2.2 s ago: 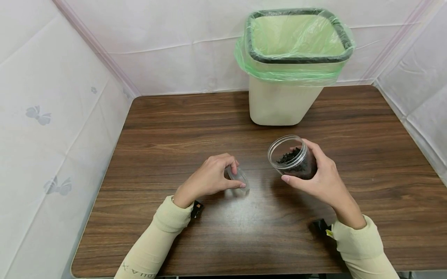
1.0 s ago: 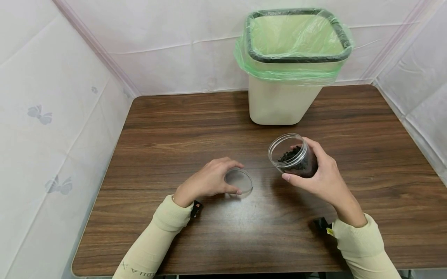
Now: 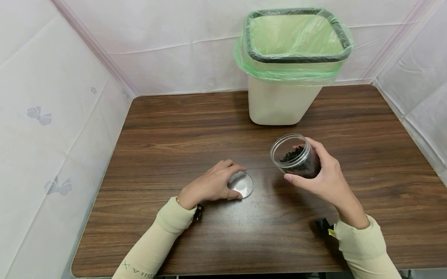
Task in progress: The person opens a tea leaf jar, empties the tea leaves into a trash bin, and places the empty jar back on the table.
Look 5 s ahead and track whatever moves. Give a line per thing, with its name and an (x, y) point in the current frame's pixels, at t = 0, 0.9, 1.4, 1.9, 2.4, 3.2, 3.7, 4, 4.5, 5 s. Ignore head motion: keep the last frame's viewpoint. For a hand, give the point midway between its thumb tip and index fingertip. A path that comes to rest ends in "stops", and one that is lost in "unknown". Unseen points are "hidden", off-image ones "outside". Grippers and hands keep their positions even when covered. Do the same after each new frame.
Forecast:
clear plastic tea jar: (296, 157) (296, 155) (298, 154) (300, 153) (301, 151) (304, 148) (306, 146) (308, 145) (311, 142) (314, 140)
left hand: (239, 183) (236, 170) (236, 167) (236, 165) (237, 162) (239, 155) (238, 149) (238, 146) (237, 141) (235, 137)
right hand: (289, 158) (289, 157) (291, 155) (293, 154) (295, 151) (298, 148) (301, 146) (303, 145) (307, 144) (312, 142)

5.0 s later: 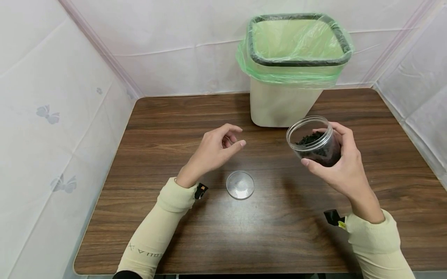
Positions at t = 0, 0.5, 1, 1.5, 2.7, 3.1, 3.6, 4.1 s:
clear plastic tea jar: (314, 142) (317, 140) (320, 139) (323, 136) (329, 130) (332, 129) (334, 126) (337, 122)
left hand: (237, 138) (237, 134) (238, 131) (237, 127) (236, 115) (235, 112) (234, 108) (236, 103)
right hand: (312, 144) (314, 142) (317, 140) (320, 138) (324, 130) (326, 128) (327, 125) (333, 120)

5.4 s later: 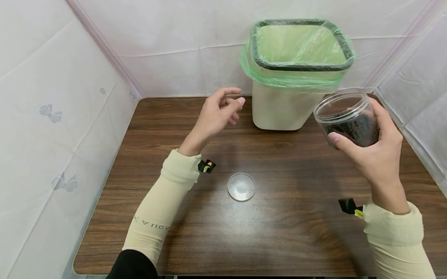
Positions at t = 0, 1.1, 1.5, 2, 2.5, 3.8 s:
clear plastic tea jar: (347, 119) (352, 113) (351, 111) (351, 109) (352, 108) (356, 96)
left hand: (237, 95) (238, 87) (238, 85) (239, 82) (241, 79) (241, 67)
right hand: (342, 115) (347, 109) (348, 107) (348, 107) (348, 104) (352, 91)

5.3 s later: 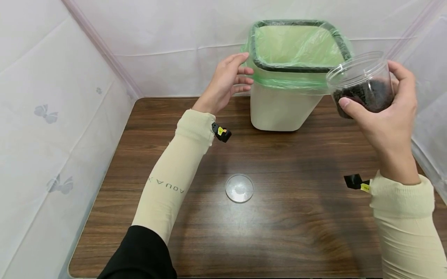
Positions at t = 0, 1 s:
clear plastic tea jar: (360, 85) (366, 77)
right hand: (360, 82) (370, 72)

